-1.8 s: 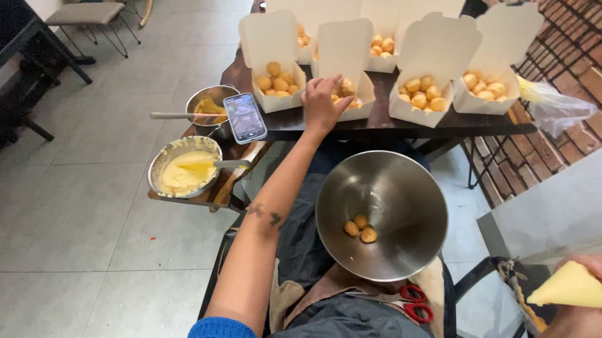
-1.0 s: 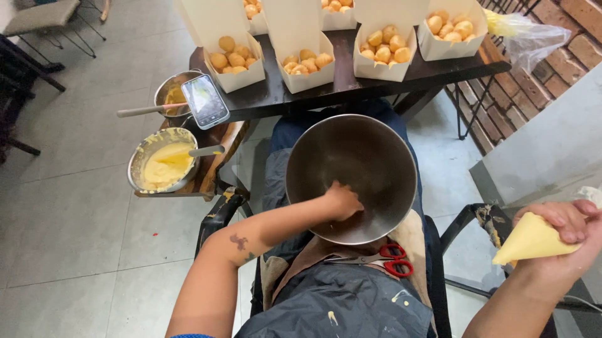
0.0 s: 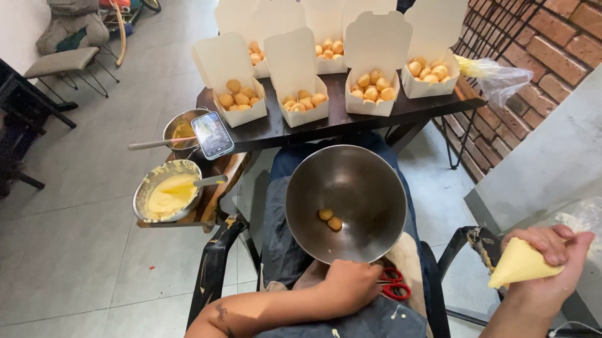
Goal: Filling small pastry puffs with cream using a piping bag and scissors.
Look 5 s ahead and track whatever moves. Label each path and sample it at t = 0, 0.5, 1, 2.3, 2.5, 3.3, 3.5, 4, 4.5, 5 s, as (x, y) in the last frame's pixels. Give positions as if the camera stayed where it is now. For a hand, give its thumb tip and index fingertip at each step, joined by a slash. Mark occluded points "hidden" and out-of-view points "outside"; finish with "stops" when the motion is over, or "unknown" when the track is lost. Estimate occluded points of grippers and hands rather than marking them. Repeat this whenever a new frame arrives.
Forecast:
piping bag of yellow cream: (522, 264) (521, 263) (517, 266) (463, 264) (460, 264) (502, 279) (501, 275) (474, 263) (455, 248) (463, 247)
red-handled scissors: (388, 283) (388, 283) hidden (442, 227) (437, 225) (489, 223) (495, 222) (456, 219) (441, 206) (445, 202)
left hand: (380, 289)/(373, 279) (366, 293)/(366, 281) (403, 291)/(399, 286) (453, 227)/(431, 210) (448, 227)/(422, 206) (361, 226)/(370, 191) (361, 225)/(366, 195) (359, 232)/(366, 202) (365, 212)/(363, 198) (358, 211)/(368, 193)
right hand: (589, 244)/(564, 252) (589, 238)/(565, 248) (584, 235)/(559, 248) (473, 223)/(462, 214) (464, 223)/(455, 207) (557, 240)/(557, 239) (579, 248)/(576, 242) (528, 228)/(532, 233) (495, 215)/(498, 214) (506, 209)/(504, 211)

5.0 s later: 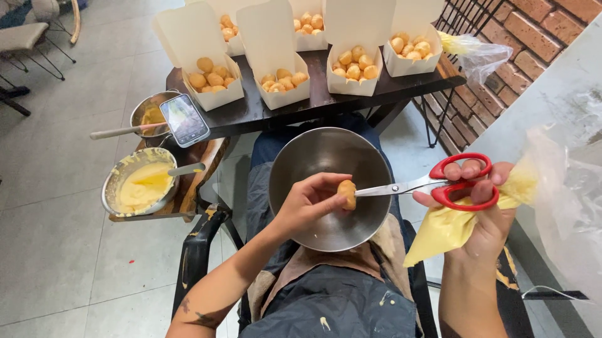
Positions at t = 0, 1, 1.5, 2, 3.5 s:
piping bag of yellow cream: (447, 230) (462, 247) (411, 273) (410, 267) (399, 218)
red-handled scissors: (428, 185) (446, 211) (384, 249) (387, 251) (373, 249)
small golden pastry puff: (347, 194) (346, 263) (357, 280) (370, 300) (367, 233)
left hand: (341, 199)/(351, 179) (341, 292)/(311, 266) unknown
right hand: (489, 191)/(486, 192) (488, 204)/(469, 202) (417, 241)/(408, 239) (435, 250)/(418, 251) (485, 185)/(444, 205)

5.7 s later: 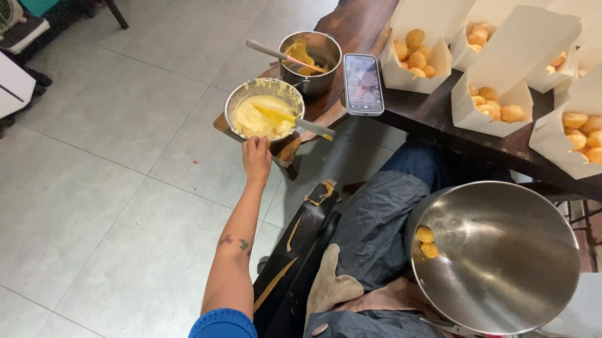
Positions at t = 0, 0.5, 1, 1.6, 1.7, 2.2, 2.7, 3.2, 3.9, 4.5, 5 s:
red-handled scissors: (456, 329) (456, 329) (456, 329) (456, 329) (456, 329) (490, 296) (550, 313) outside outside outside outside
small golden pastry puff: hidden (302, 133) (378, 113) (517, 77) stops
small golden pastry puff: (429, 250) (429, 250) (429, 250) (470, 290) (479, 298) outside outside outside (583, 281) (564, 281) outside
small golden pastry puff: (425, 235) (425, 235) (425, 235) hidden hidden hidden hidden hidden (525, 286) (511, 285) (543, 295)
left hand: (267, 151)/(266, 137) (308, 138)/(297, 127) (527, 92)/(548, 59) (393, 239)/(395, 235) (399, 246)/(398, 241) outside/(501, 324) outside/(488, 328) outside (545, 248)/(562, 258) (535, 261)/(536, 263) (566, 315)/(567, 287)

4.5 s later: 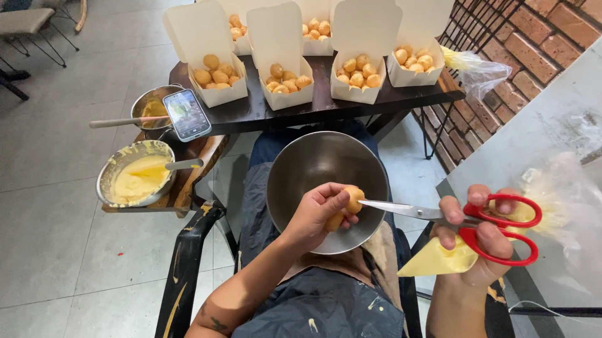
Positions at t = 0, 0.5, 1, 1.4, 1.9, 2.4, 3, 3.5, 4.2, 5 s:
piping bag of yellow cream: (442, 257) (430, 248) (438, 247) (380, 265) (432, 272) (406, 232) (374, 238) (372, 241) (426, 231) (451, 245)
red-handled scissors: (463, 221) (442, 211) (442, 208) (380, 225) (339, 272) stops
small golden pastry puff: (353, 199) (353, 208) (333, 202) (341, 251) (316, 274) (332, 240) (346, 248) (347, 249) (329, 215) (301, 73)
small golden pastry puff: (334, 221) (332, 218) (317, 215) (316, 267) (312, 265) (309, 262) (322, 269) (321, 269) hidden hidden
left hand: (343, 194)/(355, 194) (366, 223)/(347, 203) (345, 217)/(328, 188) (341, 254)/(350, 244) (322, 288)/(319, 273) (326, 242)/(342, 232) (343, 254)/(356, 238) (345, 255)/(357, 239) (327, 224)/(334, 205) (324, 254)/(321, 247)
right hand: (477, 231)/(496, 222) (463, 213)/(476, 206) (473, 198)/(458, 186) (394, 218)/(376, 208) (475, 241)/(439, 232) (496, 200)/(456, 225) (443, 193)/(413, 215) (434, 189)/(415, 223) (528, 196)/(481, 224) (534, 215)/(499, 238)

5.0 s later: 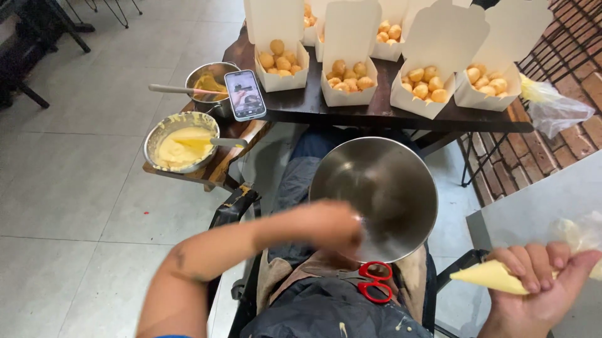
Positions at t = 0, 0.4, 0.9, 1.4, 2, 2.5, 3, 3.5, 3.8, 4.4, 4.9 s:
piping bag of yellow cream: (494, 276) (490, 286) (463, 284) (517, 290) (520, 295) (520, 293) (513, 290) (493, 277) (508, 286) (427, 316) (480, 284)
red-handled scissors: (360, 280) (360, 280) (400, 242) (512, 254) (511, 260) (508, 256) (497, 254) (482, 237) (501, 241) (394, 281) (392, 278)
small golden pastry puff: hidden hidden hidden (366, 210) (377, 221) (382, 215) (388, 228) (382, 229) (364, 218) (370, 215) (375, 213)
left hand: (354, 257)/(351, 248) (331, 281)/(327, 270) (366, 266)/(369, 253) (381, 225)/(392, 194) (387, 239)/(392, 212) (371, 206)/(391, 201) (383, 222)/(398, 213) (393, 247)/(386, 243) (378, 225)/(363, 222) outside/(357, 333) (366, 223)/(371, 195)
right hand: (601, 264)/(553, 279) (585, 275)/(547, 289) (512, 247)/(484, 252) (579, 274)/(574, 274) (588, 292)/(584, 295) (577, 288)/(582, 295) (557, 274)/(568, 284) (547, 248)/(552, 258) (558, 254)/(559, 261) (449, 283)/(436, 288) (544, 267)/(508, 264)

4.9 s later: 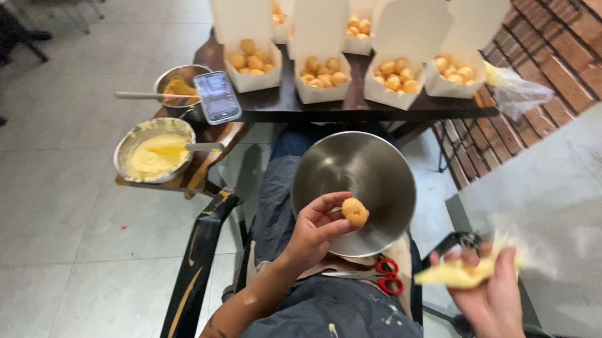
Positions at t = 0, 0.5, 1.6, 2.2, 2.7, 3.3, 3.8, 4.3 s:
piping bag of yellow cream: (458, 273) (425, 236) (411, 237) (460, 230) (459, 209) (360, 219) (341, 201) (319, 208)
small golden pastry puff: (355, 212) (369, 236) (372, 235) (343, 156) (331, 117) (318, 74) stops
large steel mixing bowl: (354, 193) (354, 193) (354, 193) (354, 193) (354, 193) (356, 210) (354, 207) (349, 212)
left hand: (344, 224)/(348, 195) (363, 243)/(371, 218) (364, 243)/(372, 218) (341, 165)/(334, 146) (344, 98)/(337, 67) (307, 276)/(312, 269) (311, 267)/(319, 260) (307, 275)/(311, 271)
right hand: (515, 252)/(483, 252) (527, 211)/(478, 216) (501, 211)/(458, 225) (564, 207)/(517, 223) (518, 178)/(499, 186) (344, 205)/(351, 211) (364, 197)/(369, 197) (391, 201)/(398, 185)

